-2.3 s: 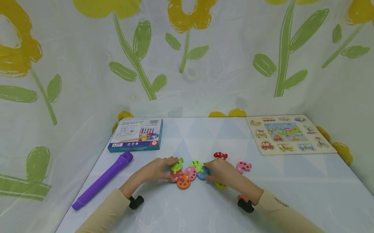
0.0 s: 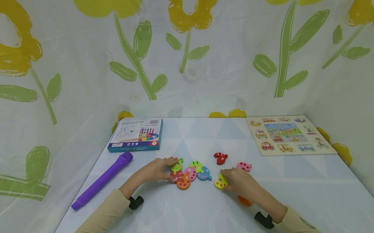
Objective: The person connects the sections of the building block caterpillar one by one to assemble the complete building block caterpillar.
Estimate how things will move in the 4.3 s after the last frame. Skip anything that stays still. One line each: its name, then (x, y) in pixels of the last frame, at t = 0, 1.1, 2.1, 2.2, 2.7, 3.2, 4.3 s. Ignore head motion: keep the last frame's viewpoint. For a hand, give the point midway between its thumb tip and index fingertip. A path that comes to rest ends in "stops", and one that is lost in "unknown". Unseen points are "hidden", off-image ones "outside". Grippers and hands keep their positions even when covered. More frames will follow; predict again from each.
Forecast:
yellow caterpillar block: (221, 182) (212, 179) stops
right hand: (220, 184) (212, 181) (211, 180) (213, 177) (222, 164) (219, 161) (220, 167)

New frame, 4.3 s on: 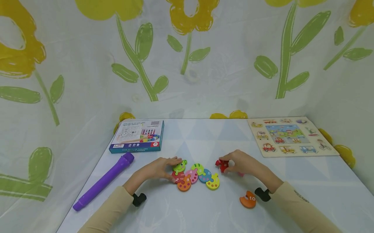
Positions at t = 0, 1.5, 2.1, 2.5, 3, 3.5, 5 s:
red striped caterpillar block: (223, 165) (218, 174) stops
right hand: (221, 168) (218, 177) (224, 173) (231, 173) (241, 171) (245, 170) (244, 176)

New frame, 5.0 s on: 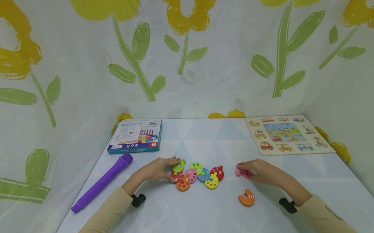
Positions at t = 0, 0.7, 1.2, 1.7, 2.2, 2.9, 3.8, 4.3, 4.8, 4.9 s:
pink dotted caterpillar block: (243, 172) (236, 167) (231, 164) (225, 165) (222, 167) stops
right hand: (242, 174) (236, 170) (231, 167) (223, 167) (221, 169) (231, 173) (245, 188) (245, 197) stops

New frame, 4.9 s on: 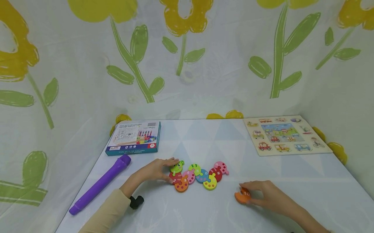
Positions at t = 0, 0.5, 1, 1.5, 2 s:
orange caterpillar tail block: (243, 196) (236, 186) (232, 179) (230, 175) (229, 174)
right hand: (242, 196) (236, 186) (233, 179) (231, 175) (229, 174)

